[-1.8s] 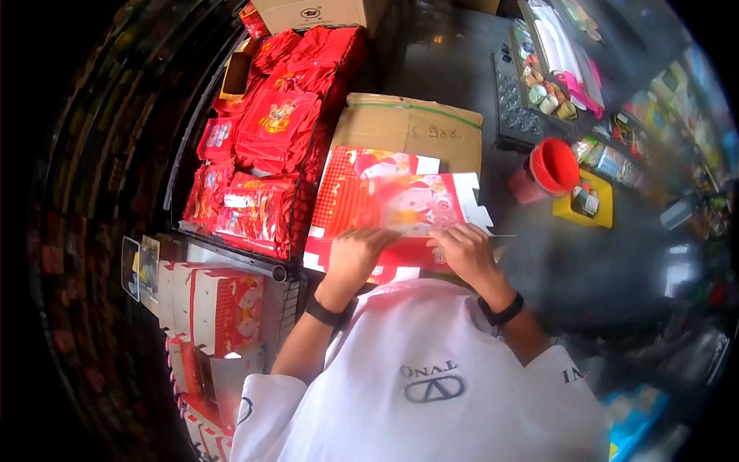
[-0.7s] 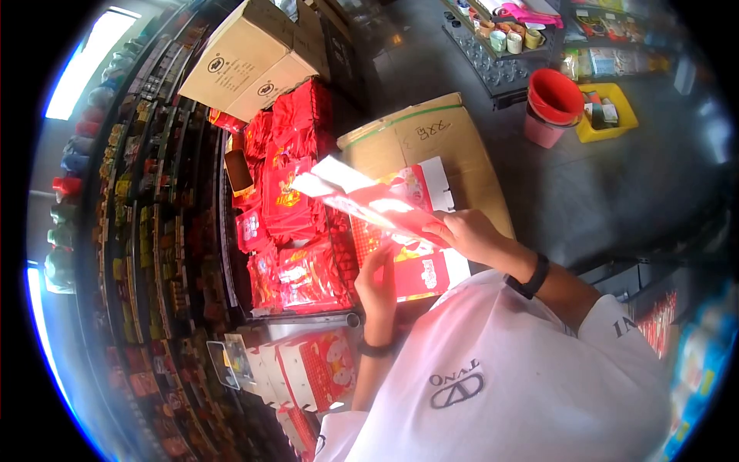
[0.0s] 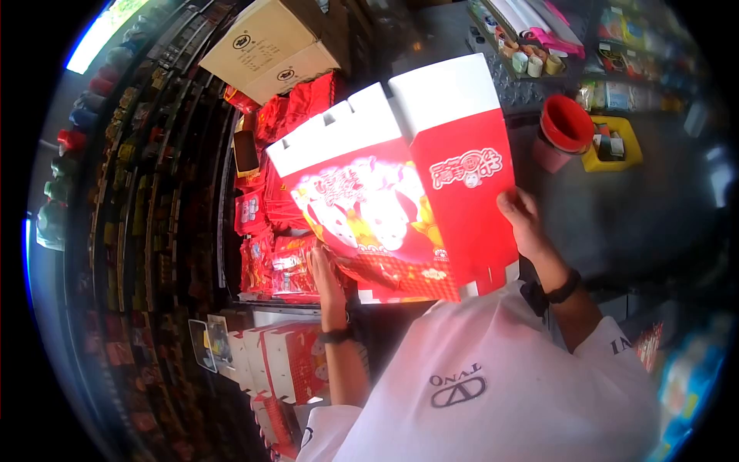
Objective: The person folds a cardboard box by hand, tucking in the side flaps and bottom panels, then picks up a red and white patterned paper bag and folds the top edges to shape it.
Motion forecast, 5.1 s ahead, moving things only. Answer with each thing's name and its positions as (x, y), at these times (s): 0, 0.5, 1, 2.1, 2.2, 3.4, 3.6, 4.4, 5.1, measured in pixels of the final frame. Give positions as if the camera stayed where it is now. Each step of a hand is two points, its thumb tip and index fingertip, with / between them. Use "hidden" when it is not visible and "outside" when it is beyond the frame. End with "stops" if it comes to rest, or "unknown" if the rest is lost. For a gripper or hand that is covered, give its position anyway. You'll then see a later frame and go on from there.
red and white patterned gift box: (398, 194) (411, 200) (419, 214) (417, 200) (419, 205) (398, 209) (405, 209) (415, 194) (407, 207)
left hand: (314, 249)/(321, 236) (368, 247)/(351, 228) (407, 255)/(386, 242) (339, 257)/(352, 245) (343, 263)/(355, 252) (284, 227)/(301, 229) (291, 231)/(304, 232) (323, 245)/(335, 243) (304, 244)/(312, 243)
right hand: (500, 195)/(487, 199) (471, 204)/(463, 186) (443, 261)/(442, 213) (506, 201)/(499, 196) (507, 207)/(500, 201) (509, 204)/(499, 196) (508, 204)/(500, 199) (521, 196)/(510, 190) (520, 200)/(512, 198)

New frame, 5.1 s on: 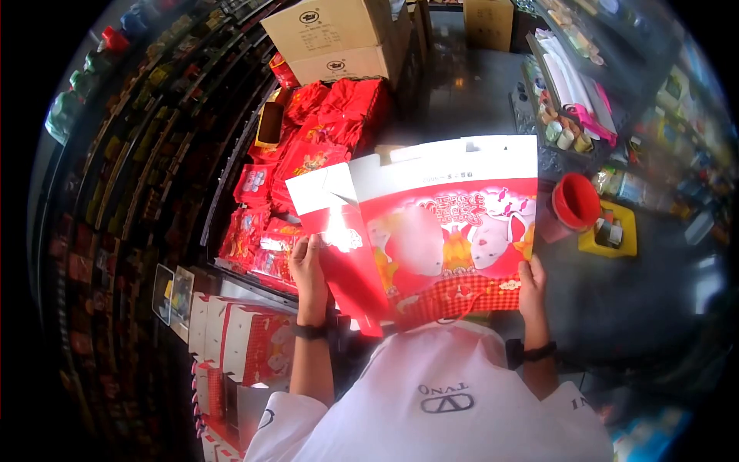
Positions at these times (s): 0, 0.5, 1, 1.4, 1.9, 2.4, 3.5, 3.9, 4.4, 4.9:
red and white patterned gift box: (421, 234) (419, 229) (421, 225) (427, 221) (435, 209) (441, 212) (439, 227) (457, 260) (508, 265) (504, 268)
left hand: (313, 236)/(320, 237) (314, 244)/(324, 243) (319, 252)/(331, 251) (327, 251)/(320, 234) (378, 268)/(334, 220) (363, 260)/(360, 260) (356, 314)/(329, 250) (396, 273)/(401, 253) (400, 295)/(402, 294) (477, 271)/(473, 270)
right hand: (522, 260)/(515, 256) (519, 257)/(511, 254) (520, 255)/(511, 250) (520, 258)/(512, 250) (516, 260)/(512, 255) (514, 260)/(510, 254) (507, 274)/(520, 250) (495, 244)/(496, 227) (475, 268)/(498, 262) (463, 294)/(479, 272)

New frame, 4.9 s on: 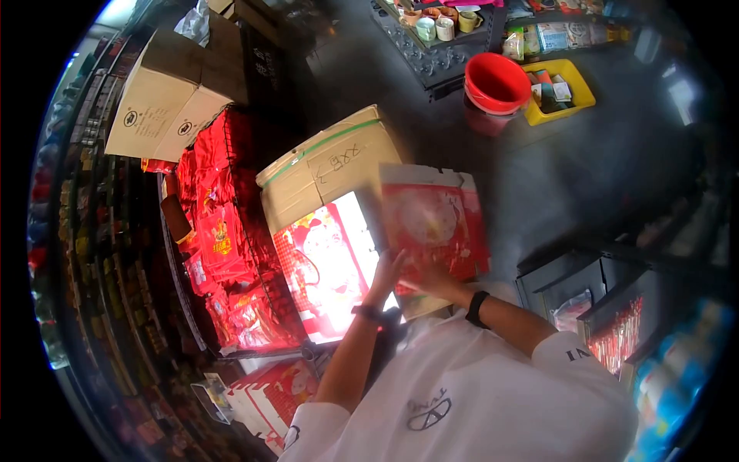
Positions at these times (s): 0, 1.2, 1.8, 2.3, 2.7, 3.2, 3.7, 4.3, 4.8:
red and white patterned gift box: (434, 229) (356, 282) (332, 287) (305, 306) (312, 316) (283, 338) (265, 363) (277, 367) (282, 364)
left hand: (405, 252)/(403, 249) (335, 315)/(334, 311) (297, 317)/(300, 301) (303, 350)/(273, 329) (301, 388)/(280, 341) (295, 389)/(242, 348) (296, 376)/(249, 353) (271, 374)/(268, 364) (274, 368)/(269, 362)
right hand: (402, 285)/(408, 251) (385, 260)/(402, 244) (369, 288)/(364, 271) (365, 312)/(359, 291) (376, 300)/(365, 277) (322, 285)/(324, 262) (260, 375)/(244, 365) (288, 378)/(285, 373) (298, 384)/(284, 367)

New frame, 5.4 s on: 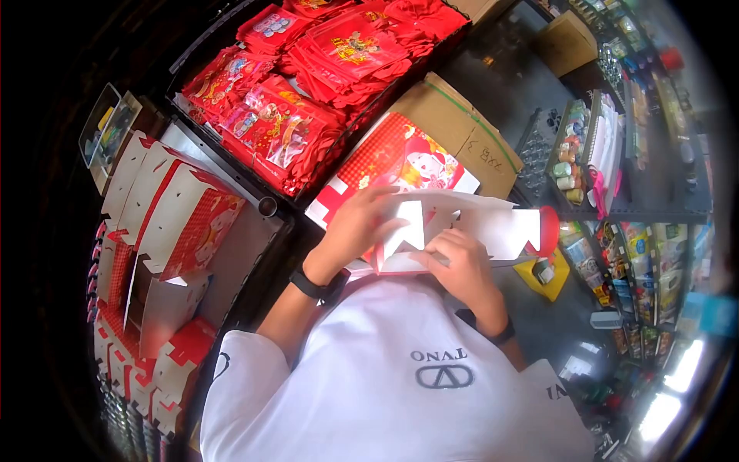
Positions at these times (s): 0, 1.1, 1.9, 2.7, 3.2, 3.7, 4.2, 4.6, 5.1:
red and white patterned gift box: (448, 234) (435, 235) (429, 230) (444, 241) (443, 239) (440, 239) (441, 241) (440, 248) (433, 247)
left hand: (402, 226)/(402, 201) (390, 216)/(399, 205) (380, 205)/(389, 191) (368, 195)/(379, 198) (398, 244)/(394, 202) (399, 219)/(385, 192) (399, 219)/(390, 192) (393, 242)/(409, 215) (386, 236)/(379, 202)
right hand: (416, 259)/(430, 254) (388, 244)/(408, 230) (395, 265)/(411, 248) (416, 247)/(429, 242) (410, 245)/(418, 226) (400, 256)/(410, 240) (402, 257)/(411, 241) (411, 234)/(422, 212) (412, 224)/(420, 209)

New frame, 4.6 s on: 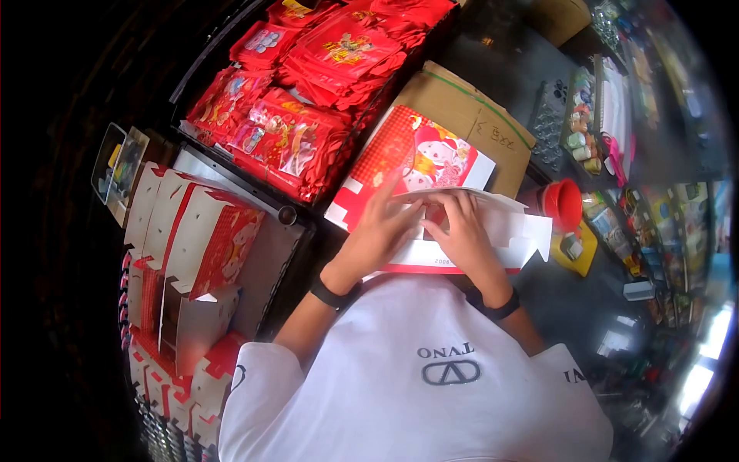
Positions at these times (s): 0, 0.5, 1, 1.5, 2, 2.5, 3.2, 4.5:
red and white patterned gift box: (456, 233) (449, 233) (447, 223) (448, 220) (441, 219) (442, 223) (443, 221) (488, 221)
left hand: (410, 234)/(421, 204) (402, 229)/(390, 195) (396, 233)/(384, 192) (402, 241)/(388, 187) unknown
right hand: (426, 223)/(434, 200) (424, 213)/(430, 197) (418, 234)/(422, 198) (423, 230)/(419, 184) (418, 223)/(411, 185) (421, 231)/(411, 189) (422, 225)/(410, 185) (526, 239)/(533, 227)

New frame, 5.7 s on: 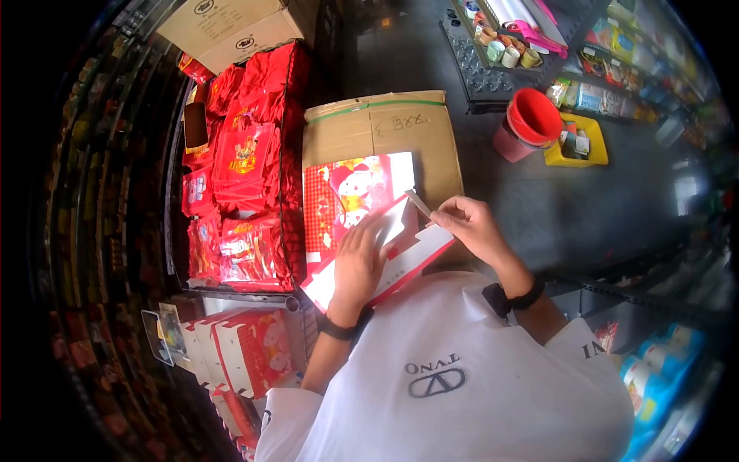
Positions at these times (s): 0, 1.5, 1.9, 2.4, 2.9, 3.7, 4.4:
left hand: (389, 245)/(383, 218) (380, 236)/(380, 214) (376, 230)/(375, 204) (394, 244)/(393, 212) (397, 250)/(406, 239) (398, 253)/(404, 241) (371, 239)/(379, 216)
right hand: (434, 214)/(435, 219) (401, 223)/(400, 215) (403, 228)/(400, 207) (417, 248)/(427, 216) (416, 248)/(427, 226) (418, 234)/(425, 209) (436, 230)/(427, 220)

